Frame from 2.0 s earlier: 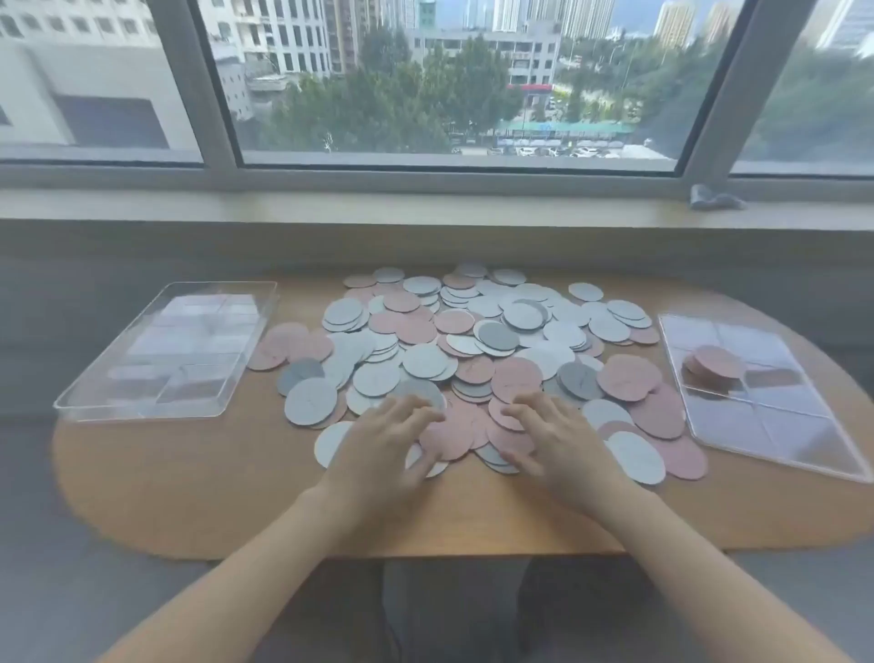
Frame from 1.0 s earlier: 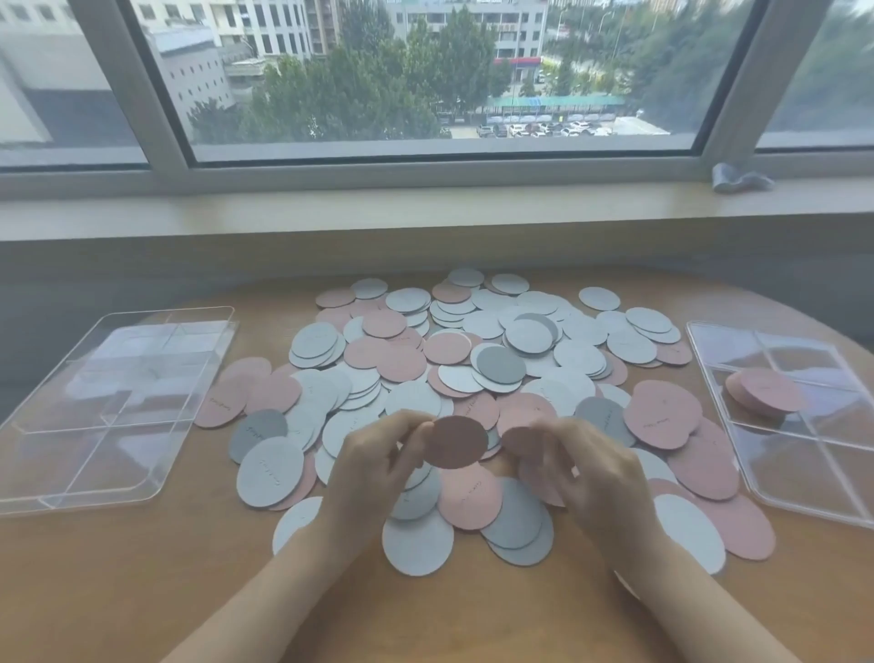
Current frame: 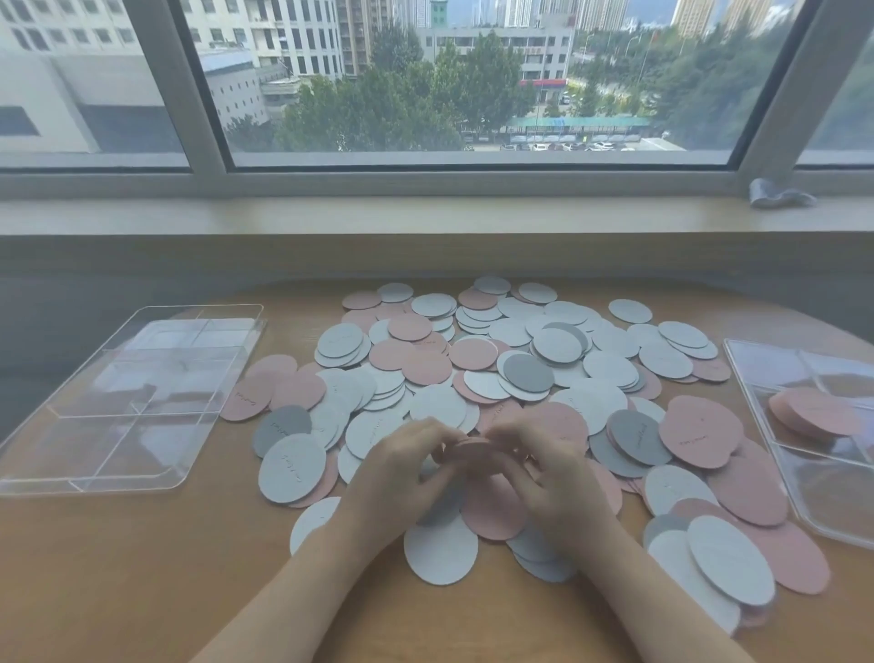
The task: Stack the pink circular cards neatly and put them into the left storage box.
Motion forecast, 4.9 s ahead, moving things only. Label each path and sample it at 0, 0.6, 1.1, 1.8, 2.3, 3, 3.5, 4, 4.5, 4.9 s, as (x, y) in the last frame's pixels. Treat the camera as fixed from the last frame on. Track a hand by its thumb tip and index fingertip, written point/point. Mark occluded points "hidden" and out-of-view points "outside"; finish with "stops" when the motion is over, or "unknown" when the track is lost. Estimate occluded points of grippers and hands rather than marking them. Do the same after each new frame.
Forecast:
stack of pink circular cards: (475, 455) (449, 419) (478, 451) stops
left hand: (465, 458)/(471, 444) (433, 431)/(436, 419) (454, 457)/(470, 422) (456, 454)/(469, 443) (453, 456)/(472, 420) (455, 455)/(469, 440) (452, 455)/(470, 415) (455, 455)/(474, 434) (454, 455)/(468, 438) (454, 453)/(471, 423)
right hand: (496, 454)/(484, 438) (489, 519)/(498, 470) (517, 451)/(516, 436) (551, 447)/(574, 421) (519, 442)/(511, 432) (566, 441)/(573, 407) (510, 451)/(507, 438) (519, 418)/(501, 413) (536, 407)/(524, 406) (502, 433)/(482, 435)

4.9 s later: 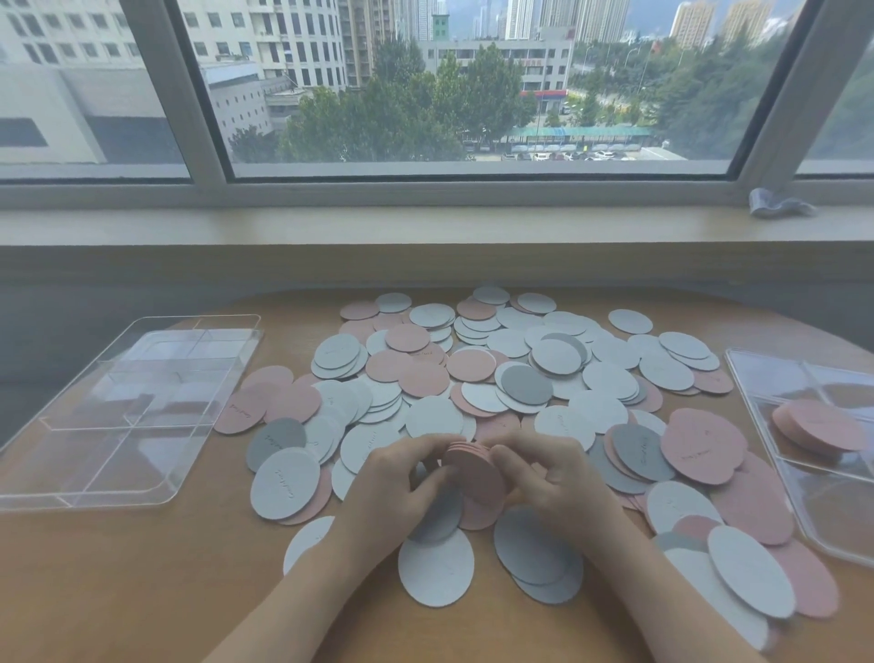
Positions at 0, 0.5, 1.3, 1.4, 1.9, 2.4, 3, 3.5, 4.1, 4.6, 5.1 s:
stack of pink circular cards: (474, 472) (444, 436) (445, 435) (456, 446) (469, 470) (461, 463) (462, 462) (463, 463) stops
pink circular card: (478, 510) (478, 510) (513, 429) (504, 424) hidden hidden hidden hidden hidden hidden hidden
left hand: (450, 468)/(467, 438) (424, 440)/(427, 427) (425, 436)/(430, 422) (434, 445)/(441, 430) (448, 467)/(457, 445) (438, 462)/(449, 442) (440, 462)/(449, 443) (440, 463)/(449, 443) (454, 472)/(454, 442) stops
right hand: (498, 448)/(477, 451) (473, 511)/(472, 450) (541, 412)/(533, 427) (538, 411)/(526, 423) (504, 446)/(487, 452) (499, 470)/(502, 452) (528, 427)/(524, 424) (524, 432)/(526, 435) (508, 437)/(510, 441) (495, 430)/(488, 416) (510, 405)/(512, 417)

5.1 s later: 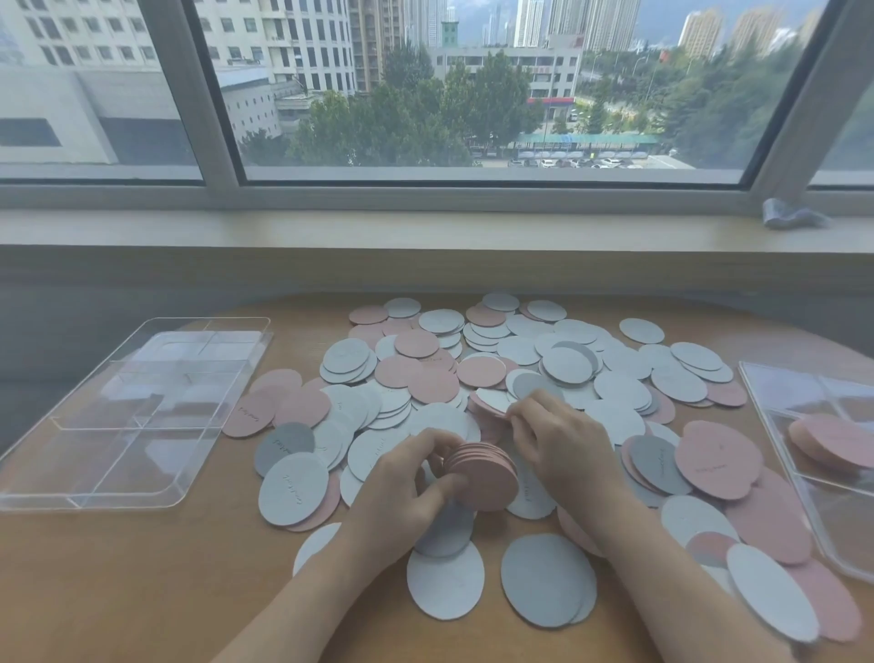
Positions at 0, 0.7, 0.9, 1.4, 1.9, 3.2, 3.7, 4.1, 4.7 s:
stack of pink circular cards: (481, 476) (482, 473) (481, 472) (482, 470) (477, 464) (474, 470) (475, 468) (472, 468) (470, 460)
pink circular card: (492, 424) (521, 443) (520, 447) (479, 428) (506, 419) hidden hidden hidden hidden
pink circular card: hidden hidden hidden hidden hidden hidden (483, 403) (501, 400) (496, 400)
right hand: (522, 414)/(523, 426) (529, 412)/(517, 404) (522, 420)/(509, 411) (506, 432)/(489, 420) (531, 405)/(517, 411) (483, 427)/(479, 415) (498, 412)/(488, 408) (525, 384)/(513, 388) (522, 381)/(511, 388)

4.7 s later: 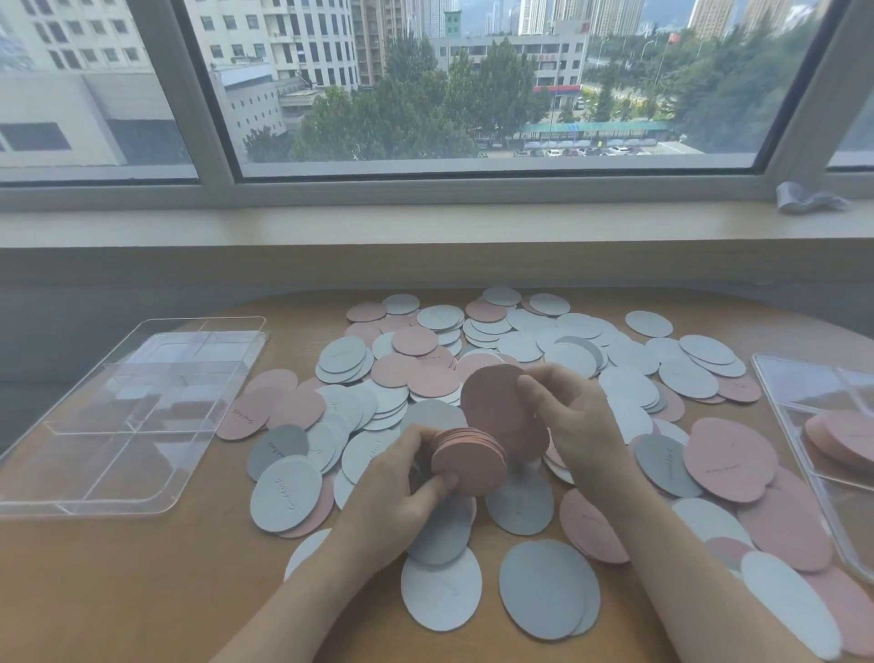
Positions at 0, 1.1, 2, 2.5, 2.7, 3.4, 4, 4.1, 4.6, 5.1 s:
stack of pink circular cards: (468, 462) (476, 460) (493, 446) (510, 428) (509, 429) (488, 445) stops
left hand: (453, 475)/(456, 452) (453, 483)/(471, 429) (462, 469)/(457, 402) (427, 380)/(430, 353) (425, 378)/(433, 347) (429, 452)/(478, 417) (300, 399)/(275, 375) (300, 400)/(270, 374) (284, 384)/(289, 361) (283, 405)/(278, 376)
right hand: (523, 379)/(511, 387) (479, 483)/(471, 392) (495, 464)/(478, 418) (495, 443)/(503, 401) (497, 445)/(501, 401) (494, 466)/(474, 407) (491, 463)/(477, 420) stops

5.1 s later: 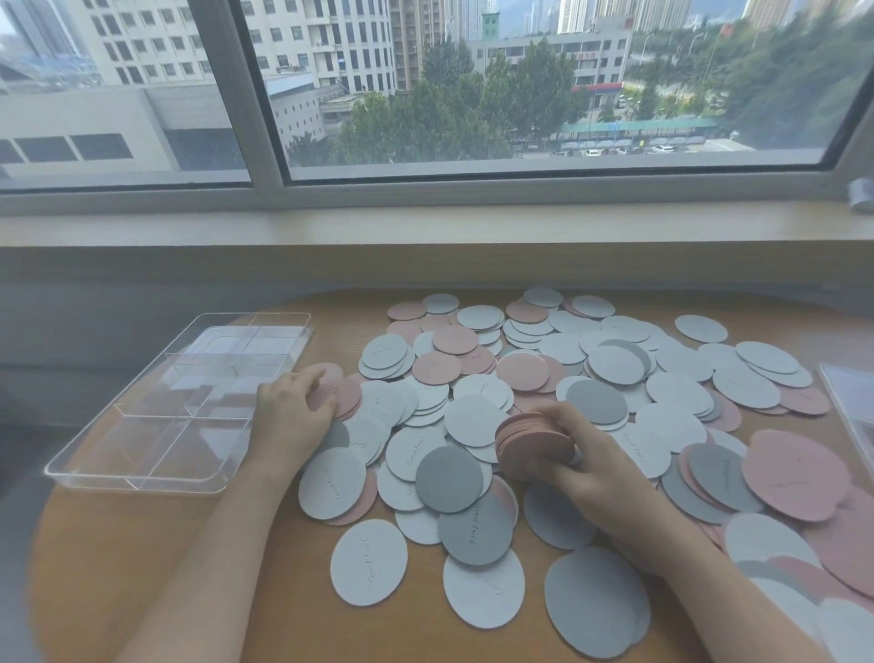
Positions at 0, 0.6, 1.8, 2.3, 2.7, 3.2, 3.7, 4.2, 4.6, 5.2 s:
stack of pink circular cards: (534, 447) (533, 446) (519, 442) (534, 442) (539, 442) (542, 441) (542, 442) (540, 442) (534, 452) (555, 426)
pink circular card: (335, 398) (317, 378) hidden hidden hidden hidden hidden hidden hidden hidden
gray circular card: (477, 528) (477, 528) (477, 528) (477, 528) (477, 528) (462, 524) (458, 463) (459, 436) (466, 433) (545, 385)
pink circular card: hidden hidden hidden hidden hidden hidden hidden (440, 434) (438, 431) (456, 443)
left hand: (329, 398)/(324, 370) (318, 384)/(315, 366) (503, 460)/(492, 387) (499, 480)/(499, 441) (485, 493)/(508, 485) (478, 516)/(479, 488) (461, 461)/(462, 435) (470, 437)/(449, 430) (476, 436)/(438, 420) (453, 424)/(458, 418)
right hand: (533, 464)/(522, 420) (534, 464)/(523, 421) (511, 465)/(513, 416) (539, 464)/(525, 401) (546, 464)/(534, 403) (545, 465)/(537, 405) (541, 467)/(536, 406) (543, 469)/(532, 407) (531, 473)/(522, 417) (548, 451)/(551, 393)

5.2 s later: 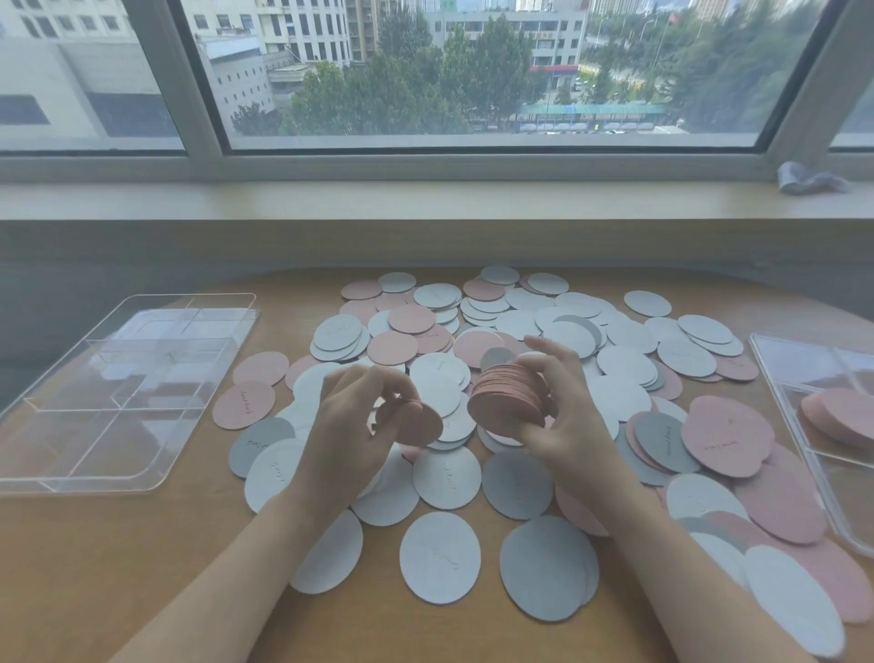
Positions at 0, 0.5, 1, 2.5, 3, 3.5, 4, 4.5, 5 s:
stack of pink circular cards: (508, 401) (475, 444) (494, 417) (468, 438) (465, 432) (479, 451) stops
gray circular card: (500, 361) (504, 381) stops
pink circular card: (410, 422) (426, 413) hidden hidden hidden hidden hidden hidden hidden
pink circular card: hidden hidden hidden hidden hidden (594, 496) (507, 418) hidden hidden
left hand: (406, 403)/(412, 397) (412, 396)/(407, 390) (356, 382)/(368, 372) (438, 425)/(449, 403) (451, 453)/(451, 393) (470, 471)/(470, 418) (461, 470)/(469, 407) (462, 472)/(472, 413) (468, 476)/(471, 414)
right hand: (502, 425)/(504, 368) (476, 471)/(461, 410) (499, 441)/(488, 378) (466, 461)/(461, 407) (463, 462)/(468, 376) (587, 508)/(588, 461) (531, 411)/(527, 401) (588, 498)/(554, 457) (589, 514)/(558, 470)

